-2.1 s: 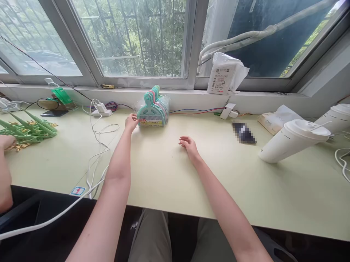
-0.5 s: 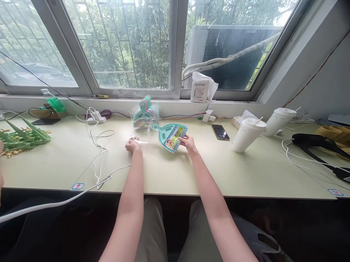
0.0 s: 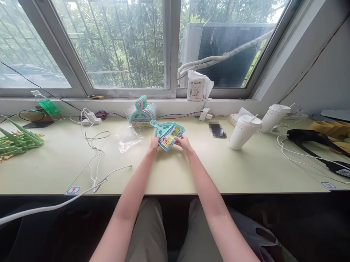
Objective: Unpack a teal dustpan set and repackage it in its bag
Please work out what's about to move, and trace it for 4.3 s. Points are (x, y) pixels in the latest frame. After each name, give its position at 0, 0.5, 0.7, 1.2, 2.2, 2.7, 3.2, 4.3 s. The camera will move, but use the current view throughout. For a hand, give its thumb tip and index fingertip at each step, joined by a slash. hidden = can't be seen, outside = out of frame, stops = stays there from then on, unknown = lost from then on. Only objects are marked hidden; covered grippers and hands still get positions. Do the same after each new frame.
teal dustpan: (168, 134) (168, 139) (174, 145) (165, 144) stops
teal hand brush with blue bristles: (167, 132) (167, 139) (171, 143) (186, 134) (196, 146) (196, 145) (194, 146) (186, 143)
colorful paper label card: (172, 137) (188, 139) (195, 137) stops
left hand: (159, 133)/(160, 133) (157, 133)/(161, 137) (164, 135)/(165, 142) (158, 135)/(159, 138) (146, 137)/(142, 128) (148, 136)/(146, 130) (150, 138)/(149, 131) (146, 143)/(148, 139)
right hand: (175, 138)/(174, 137) (194, 132)/(188, 138) (174, 137)/(174, 139) (192, 129)/(188, 131) (200, 136)/(195, 134) (200, 140)/(194, 135) (199, 139)/(193, 136) (183, 139)/(182, 135)

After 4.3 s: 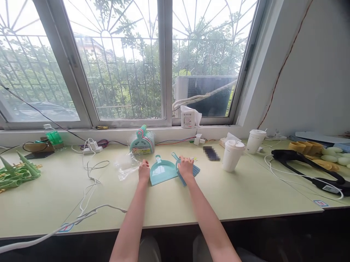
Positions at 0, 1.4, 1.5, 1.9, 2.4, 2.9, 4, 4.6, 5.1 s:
teal dustpan: (163, 171) (177, 169) (177, 170) (178, 171) (176, 170) (178, 171) (170, 162) (155, 159) (161, 162)
teal hand brush with blue bristles: (184, 167) (175, 170) (175, 171) (175, 172) (173, 172) (176, 171) (169, 163) (154, 159) (159, 161)
colorful paper label card: (192, 160) (192, 160) (192, 160) (192, 160) (192, 160) (192, 160) (195, 160) (174, 165) (166, 163)
left hand: (147, 169)/(149, 165) (158, 170)/(165, 170) (159, 171)/(165, 171) (154, 166)/(159, 166) (156, 166)/(160, 164) (160, 169)/(165, 166) (166, 162)/(167, 159) (153, 161)/(151, 159) (160, 161)/(159, 159)
right hand: (181, 163)/(180, 160) (172, 168)/(172, 161) (172, 167)/(172, 161) (172, 168)/(172, 164) (170, 168)/(170, 164) (172, 169)/(170, 166) (185, 158)/(185, 153) (176, 165)/(173, 164) (165, 168)/(163, 163)

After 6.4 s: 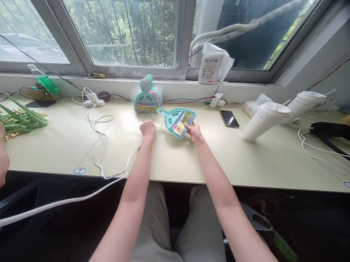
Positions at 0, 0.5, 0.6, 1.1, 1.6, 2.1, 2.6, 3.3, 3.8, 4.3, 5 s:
teal dustpan: (179, 122) (175, 127) (174, 125) (175, 120) (181, 116) (175, 115) (176, 116) (181, 111) (184, 109) (183, 109) (186, 111)
teal hand brush with blue bristles: (177, 121) (173, 127) (172, 124) (173, 118) (180, 114) (173, 114) (174, 115) (180, 110) (183, 108) (182, 107) (185, 109)
colorful paper label card: (184, 124) (181, 127) (179, 126) (179, 123) (184, 121) (178, 120) (182, 121) (185, 118) (186, 117) (185, 117) (185, 121)
clear plastic bag: (139, 125) (140, 120) (141, 119) (152, 105) (164, 107) (161, 104) (163, 108) (171, 104) (176, 103) (178, 103) (185, 109)
left hand: (155, 124)/(155, 123) (153, 122)/(153, 117) (156, 120)/(155, 115) (156, 112)/(140, 110) (169, 128)/(170, 116) (167, 118)/(168, 113) (168, 118)/(170, 114) (173, 116)/(175, 111) (179, 120)/(180, 115) (173, 117)/(162, 110) (175, 120)/(171, 111)
right hand: (184, 124)/(185, 121) (182, 127)/(183, 124) (180, 127)/(181, 124) (179, 123)/(181, 121) (184, 121)/(187, 119) (179, 120)/(181, 120) (181, 121)/(182, 121) (184, 119)/(186, 117) (187, 117)/(189, 114) (185, 119)/(187, 116) (198, 116)/(198, 117)

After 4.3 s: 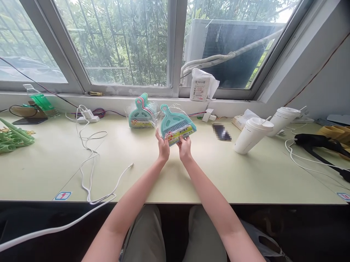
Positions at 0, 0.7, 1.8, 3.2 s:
teal dustpan: (177, 126) (180, 128) (181, 126) (169, 132)
teal hand brush with blue bristles: (176, 124) (179, 125) (179, 123) (169, 130)
colorful paper label card: (179, 133) (179, 137) (181, 133) (171, 137)
clear plastic bag: (172, 121) (179, 126) (180, 128) (169, 133)
left hand: (168, 134)/(157, 127) (170, 136)/(166, 127) (170, 132)/(169, 127) (162, 138)/(161, 137)
right hand: (180, 135)/(181, 132) (192, 131)/(191, 132) (187, 132)/(188, 129) (183, 136)/(182, 136)

